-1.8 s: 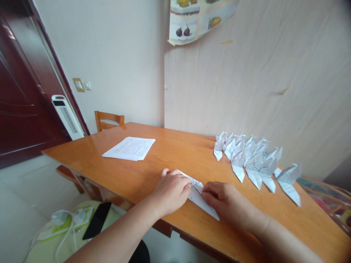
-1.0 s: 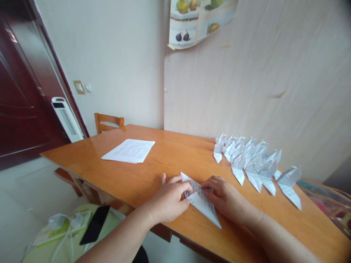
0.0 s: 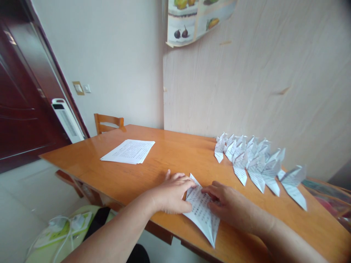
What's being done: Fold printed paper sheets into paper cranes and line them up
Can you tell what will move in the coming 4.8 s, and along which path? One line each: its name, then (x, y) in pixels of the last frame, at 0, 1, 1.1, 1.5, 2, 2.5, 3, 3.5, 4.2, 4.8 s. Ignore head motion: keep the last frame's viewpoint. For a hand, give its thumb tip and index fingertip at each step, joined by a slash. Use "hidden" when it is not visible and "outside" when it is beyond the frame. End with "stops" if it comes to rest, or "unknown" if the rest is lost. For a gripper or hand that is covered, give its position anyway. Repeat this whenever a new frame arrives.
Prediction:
left hand: (189, 209)/(199, 191) (186, 206)/(200, 200) (186, 208)/(199, 208) (194, 226)/(195, 224) (189, 210)/(193, 214) (190, 213)/(189, 206) (185, 200)/(191, 195) (185, 202)/(192, 194) (182, 189)/(188, 188) (182, 196)/(188, 197)
right hand: (213, 205)/(205, 202) (213, 203)/(204, 196) (215, 203)/(209, 199) (223, 211)/(214, 211) (226, 220)/(214, 215) (218, 213)/(209, 209) (210, 201)/(213, 206) (206, 196)/(209, 201) stops

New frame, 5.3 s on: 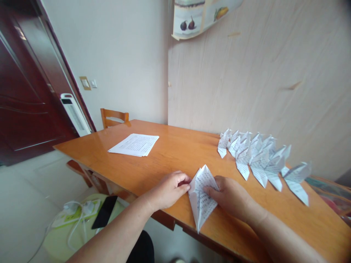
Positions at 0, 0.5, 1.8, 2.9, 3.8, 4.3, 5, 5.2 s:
partly folded printed paper crane: (201, 197) (201, 196) (202, 195) (205, 196) (201, 196) (201, 196) (199, 194) (199, 189)
left hand: (189, 186)/(191, 188) (193, 186)/(191, 188) (192, 185)/(194, 185) (192, 187)/(192, 187) (191, 188)/(193, 185) (205, 202)/(196, 188) (196, 201)/(199, 188) (191, 191)/(196, 185)
right hand: (208, 187)/(212, 194) (207, 188)/(210, 193) (209, 187)/(210, 192) (227, 195)/(228, 201) (208, 191)/(214, 200) (208, 193)/(215, 199) (213, 174)/(208, 173) (216, 175)/(215, 179)

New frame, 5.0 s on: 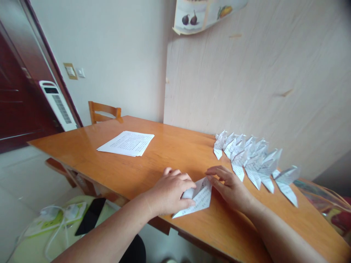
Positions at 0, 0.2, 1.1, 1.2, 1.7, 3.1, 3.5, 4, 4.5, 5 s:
partly folded printed paper crane: (197, 197) (197, 192) (197, 191) (197, 191) (196, 193) (195, 186) (195, 187) (196, 188) stops
left hand: (195, 205)/(197, 191) (189, 195)/(194, 188) (198, 178)/(194, 177) (198, 178)/(194, 177) (199, 182)/(195, 177) (201, 189)/(197, 176) (201, 191)/(195, 176) (202, 192)/(195, 175) (201, 188)/(195, 175) (199, 188)/(195, 175)
right hand: (211, 176)/(206, 175) (214, 178)/(213, 181) (209, 195)/(214, 206) (209, 195)/(213, 204) (204, 195)/(202, 200) (208, 198)/(207, 204) (204, 194)/(213, 208) (204, 197)/(212, 212) (205, 201)/(212, 213) (210, 204)/(213, 209)

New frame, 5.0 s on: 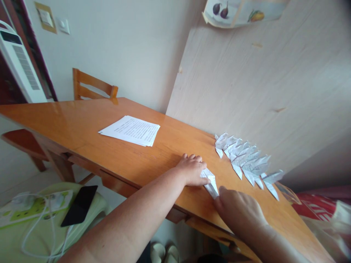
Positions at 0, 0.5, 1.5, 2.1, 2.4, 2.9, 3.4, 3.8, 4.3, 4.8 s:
partly folded printed paper crane: (210, 182) (210, 183) (210, 183) (208, 180) (206, 181) (206, 181) (205, 181) (204, 182) stops
left hand: (211, 183)/(205, 171) (211, 183)/(205, 171) (208, 182)/(205, 170) (210, 182)/(206, 172) (211, 184)/(208, 167) (209, 185)/(210, 156) (211, 183)/(210, 157) (210, 185)/(210, 156) (209, 185)/(210, 155) (200, 166)/(204, 161)
right hand: (221, 197)/(222, 201) (230, 201)/(231, 208) (226, 216)/(217, 194) (216, 226)/(208, 200) (228, 191)/(218, 175) (213, 172)/(207, 172) (211, 178)/(216, 184) (211, 170)/(212, 162) (201, 174)/(208, 160) (201, 174)/(207, 161)

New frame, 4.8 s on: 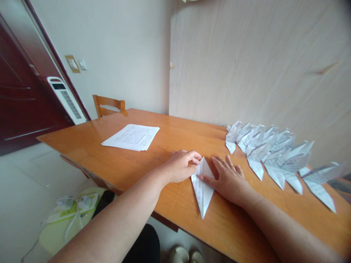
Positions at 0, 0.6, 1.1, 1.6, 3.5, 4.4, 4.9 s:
left hand: (196, 167)/(202, 161) (197, 174)/(201, 170) (202, 182)/(202, 173) (206, 188)/(203, 173) (206, 190)/(207, 175) stops
right hand: (200, 175)/(211, 159) (208, 170)/(214, 160) (207, 174)/(212, 161) (205, 175)/(212, 160) (219, 219)/(209, 217) (217, 224)/(210, 211) unknown

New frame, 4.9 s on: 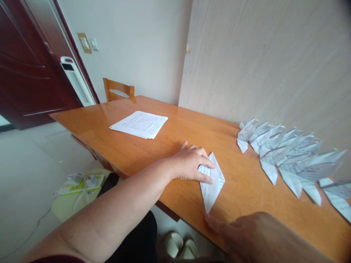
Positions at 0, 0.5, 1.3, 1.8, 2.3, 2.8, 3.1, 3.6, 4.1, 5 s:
partly folded printed paper crane: (211, 181) (211, 181) (211, 181) (209, 226) (185, 235) outside outside outside outside outside
left hand: (213, 183)/(214, 171) (212, 185)/(214, 171) (213, 186)/(218, 173) (204, 247)/(215, 208) (178, 255)/(206, 228) outside outside/(142, 261) outside (86, 230)/(110, 214) outside

